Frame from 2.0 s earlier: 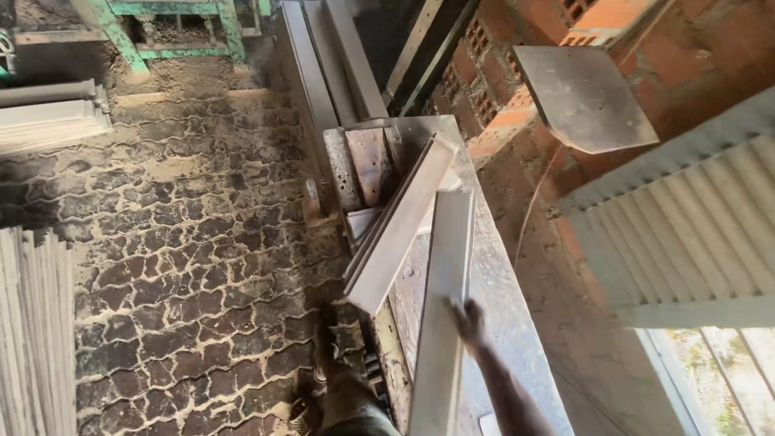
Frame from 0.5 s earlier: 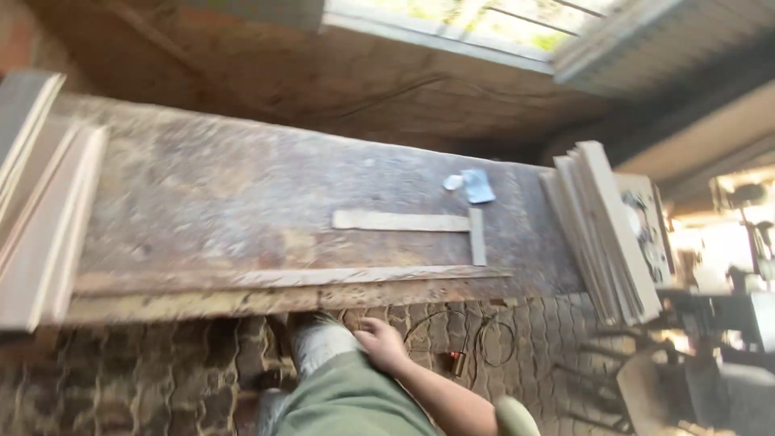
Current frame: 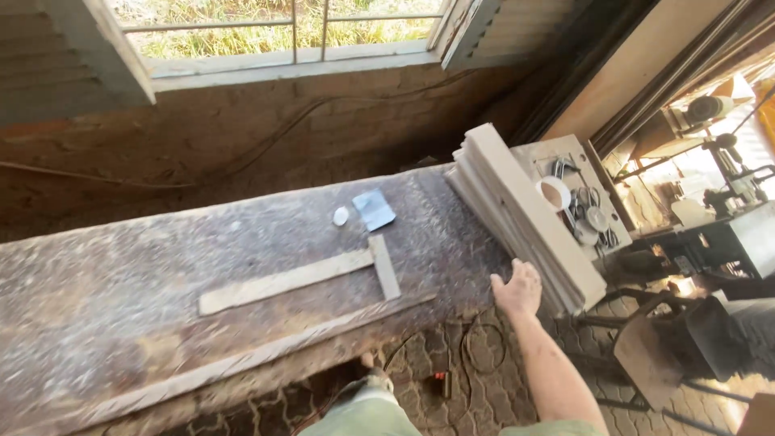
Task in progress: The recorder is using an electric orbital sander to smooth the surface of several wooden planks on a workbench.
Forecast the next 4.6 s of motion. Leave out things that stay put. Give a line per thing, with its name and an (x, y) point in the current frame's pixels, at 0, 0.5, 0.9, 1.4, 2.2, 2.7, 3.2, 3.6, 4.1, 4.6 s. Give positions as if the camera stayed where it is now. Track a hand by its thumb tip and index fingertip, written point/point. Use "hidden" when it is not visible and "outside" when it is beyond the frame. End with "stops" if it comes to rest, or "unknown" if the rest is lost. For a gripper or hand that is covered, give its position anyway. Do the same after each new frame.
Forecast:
electric sander with yellow disc: hidden hidden outside outside (169, 389) (351, 314) (264, 338) (164, 390) (357, 307) (203, 378)
reddish-brown wooden plank: (536, 216) (543, 211) (389, 287) (259, 325) (271, 317) stops
right hand: (495, 277)/(517, 262) (537, 234)/(553, 208) (405, 315)/(386, 279) (297, 337)/(277, 311) (350, 337)/(347, 317) (407, 306)/(406, 295) (381, 288)/(388, 288) (374, 289)/(393, 288) (387, 274)/(392, 281) (366, 281)/(393, 277)

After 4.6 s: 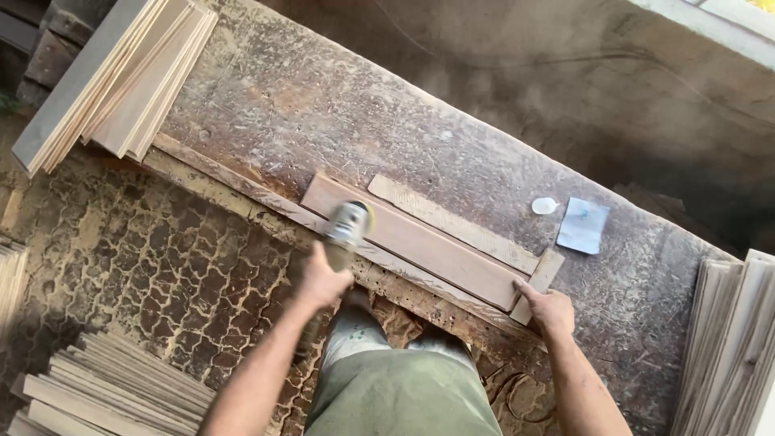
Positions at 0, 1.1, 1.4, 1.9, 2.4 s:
electric sander with yellow disc: (339, 246) (385, 278) (284, 242) (428, 315) (382, 272)
left hand: (346, 278)/(326, 249) (384, 307)/(367, 277) (308, 263)/(272, 238) (423, 346)/(409, 310) (386, 307)/(363, 274)
right hand: (512, 284)/(536, 299) (515, 281)/(534, 302) (520, 282)/(535, 303) (515, 280)/(533, 298) (524, 300)/(529, 307)

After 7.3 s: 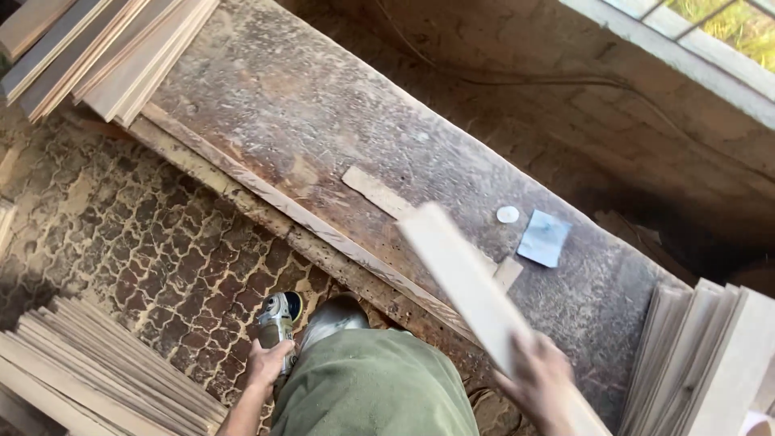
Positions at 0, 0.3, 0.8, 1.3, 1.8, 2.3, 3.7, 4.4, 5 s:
electric sander with yellow disc: (275, 333) (257, 321) (225, 289) (256, 197) (360, 254) (463, 314) (434, 305) (277, 221) (442, 327)
pale wooden plank: (499, 321) (399, 240) (374, 221) (382, 230) stops
left hand: (291, 348)/(276, 344) (272, 339)/(260, 329) (236, 310)/(221, 307) (264, 219)/(254, 202) (357, 283)/(345, 255) (448, 338)/(444, 307) (412, 327)/(411, 296) (290, 245)/(270, 218) (417, 346)/(418, 318)
right hand: (498, 376)/(517, 331) (401, 277)/(405, 232) (394, 262)/(400, 234) (428, 313)/(447, 288) (449, 324)/(467, 307) (485, 340)/(501, 329) (486, 288)/(512, 302) (474, 287)/(509, 301) (477, 287)/(507, 301)

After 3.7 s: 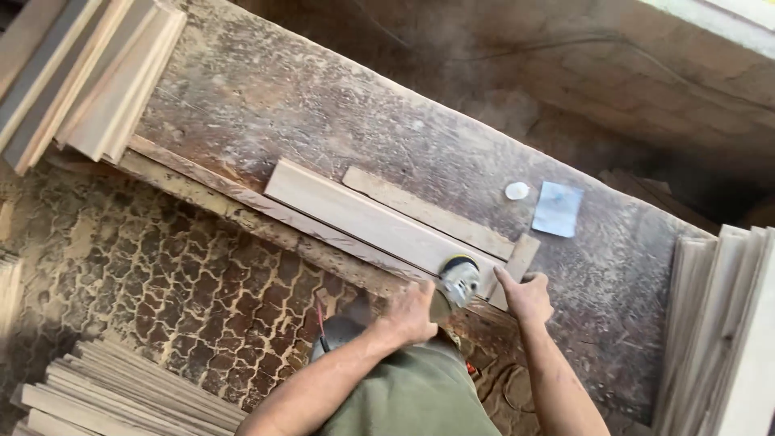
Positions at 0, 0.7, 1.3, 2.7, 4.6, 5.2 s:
electric sander with yellow disc: (448, 297) (277, 237) (460, 317) (455, 324) hidden hidden
left hand: (430, 321)/(424, 291) (294, 259)/(270, 235) (438, 340)/(434, 311) (431, 352)/(429, 322) unknown
right hand: (499, 270)/(526, 280) (486, 272)/(523, 281) (489, 271)/(521, 281) (511, 256)/(524, 267) (149, 139)/(155, 144) (546, 406)/(570, 405)

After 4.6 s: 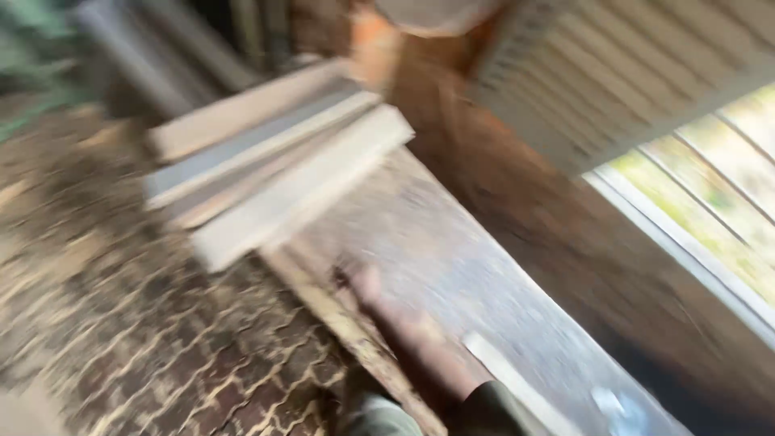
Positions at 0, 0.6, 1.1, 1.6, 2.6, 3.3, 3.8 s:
electric sander with yellow disc: hidden hidden outside outside (408, 380) outside outside
pale wooden plank: outside outside outside outside (502, 430) stops
right hand: (339, 269)/(337, 272) outside outside outside outside outside outside

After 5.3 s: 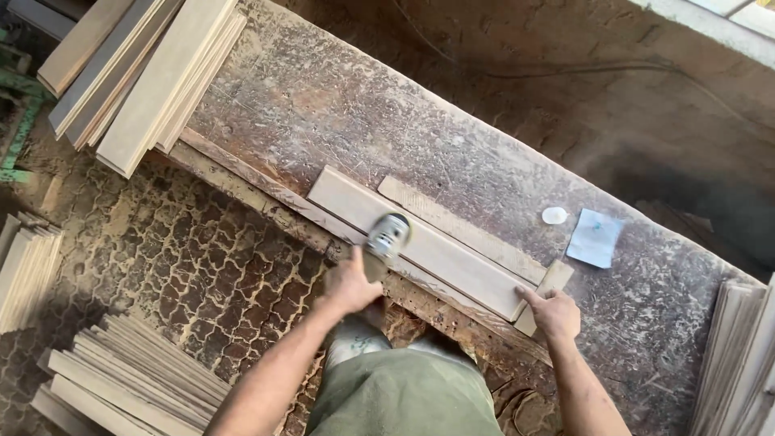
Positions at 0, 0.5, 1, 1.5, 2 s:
electric sander with yellow disc: (380, 252) (309, 231) (469, 326) (327, 242) (342, 269)
left hand: (371, 286)/(359, 256) (330, 255)/(301, 233) (448, 353)/(440, 316) (330, 274)/(314, 246) (351, 298)/(329, 270)

